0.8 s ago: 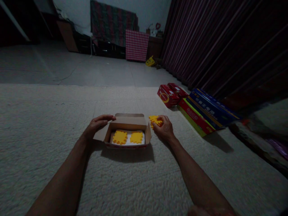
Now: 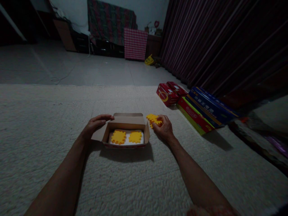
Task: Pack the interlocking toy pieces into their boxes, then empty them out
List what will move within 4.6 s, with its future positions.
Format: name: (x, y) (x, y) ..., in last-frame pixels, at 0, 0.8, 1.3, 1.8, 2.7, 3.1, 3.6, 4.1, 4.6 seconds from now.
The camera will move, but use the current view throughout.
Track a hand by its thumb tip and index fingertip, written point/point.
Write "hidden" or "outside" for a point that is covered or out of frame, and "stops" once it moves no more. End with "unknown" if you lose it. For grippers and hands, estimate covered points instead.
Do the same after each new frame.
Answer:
yellow solid interlocking tile: hidden (158, 131) (157, 135) (156, 137) (155, 121) (121, 133) (120, 135) stops
right hand: (154, 123)/(157, 119) (155, 133)/(159, 130) (155, 138)/(158, 134) (152, 140)/(157, 136) (153, 128)/(155, 120) (120, 140)/(119, 133) (118, 138)/(117, 133) (121, 136)/(118, 139) (123, 137)/(117, 142)

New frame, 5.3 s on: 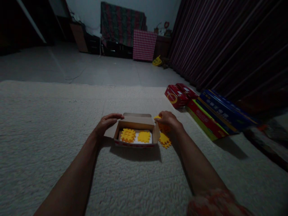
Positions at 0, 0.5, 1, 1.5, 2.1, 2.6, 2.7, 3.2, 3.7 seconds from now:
yellow solid interlocking tile: (158, 118) (157, 114) (155, 105) (154, 113) (157, 105) (134, 128) (132, 130) (144, 135) (143, 136)
right hand: (155, 119)/(159, 118) (155, 116)/(156, 110) (154, 107)/(154, 102) (151, 114)/(156, 110) (155, 109)/(156, 102) (133, 136)/(130, 128) (133, 136)/(130, 128) (146, 140)/(145, 132) (148, 139)/(146, 135)

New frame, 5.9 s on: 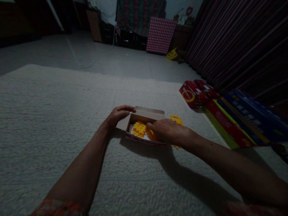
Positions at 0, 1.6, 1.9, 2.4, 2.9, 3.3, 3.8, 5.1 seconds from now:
right hand: (154, 129)/(150, 130) (155, 131)/(154, 134) (154, 131)/(152, 132) (156, 130)/(153, 134) (159, 131)/(155, 136) (141, 135)/(134, 130) (148, 127)/(141, 129) (151, 133)/(147, 135)

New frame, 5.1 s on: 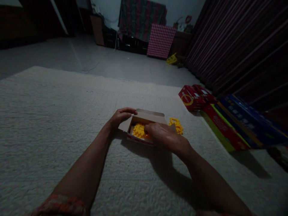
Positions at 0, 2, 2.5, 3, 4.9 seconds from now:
yellow solid interlocking tile: hidden hidden (189, 124) (154, 130) (153, 134)
yellow hollow interlocking frame: hidden hidden (180, 147) hidden (173, 145)

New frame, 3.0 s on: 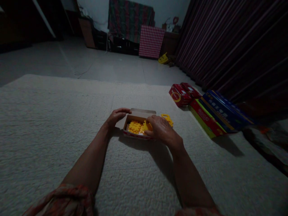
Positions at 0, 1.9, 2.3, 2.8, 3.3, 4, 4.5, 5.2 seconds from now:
yellow hollow interlocking frame: hidden (165, 137) (179, 123) (137, 124) (135, 125) stops
right hand: (148, 131)/(147, 126) (168, 141)/(164, 136) (176, 127)/(178, 120) (136, 129)/(135, 123) (136, 128)/(135, 122) (144, 126)/(141, 128) (163, 116)/(158, 116) (171, 122)/(170, 120)

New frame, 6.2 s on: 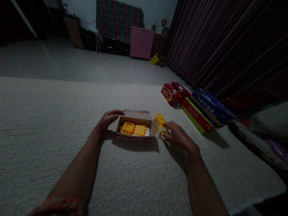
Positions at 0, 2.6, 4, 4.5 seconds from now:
yellow hollow interlocking frame: (163, 130) (141, 130) hidden hidden
yellow hollow interlocking frame: (159, 116) (162, 112) (130, 126) (129, 127)
right hand: (165, 134)/(162, 127) (163, 115)/(164, 113) (134, 130)/(131, 128) (134, 129)/(132, 128)

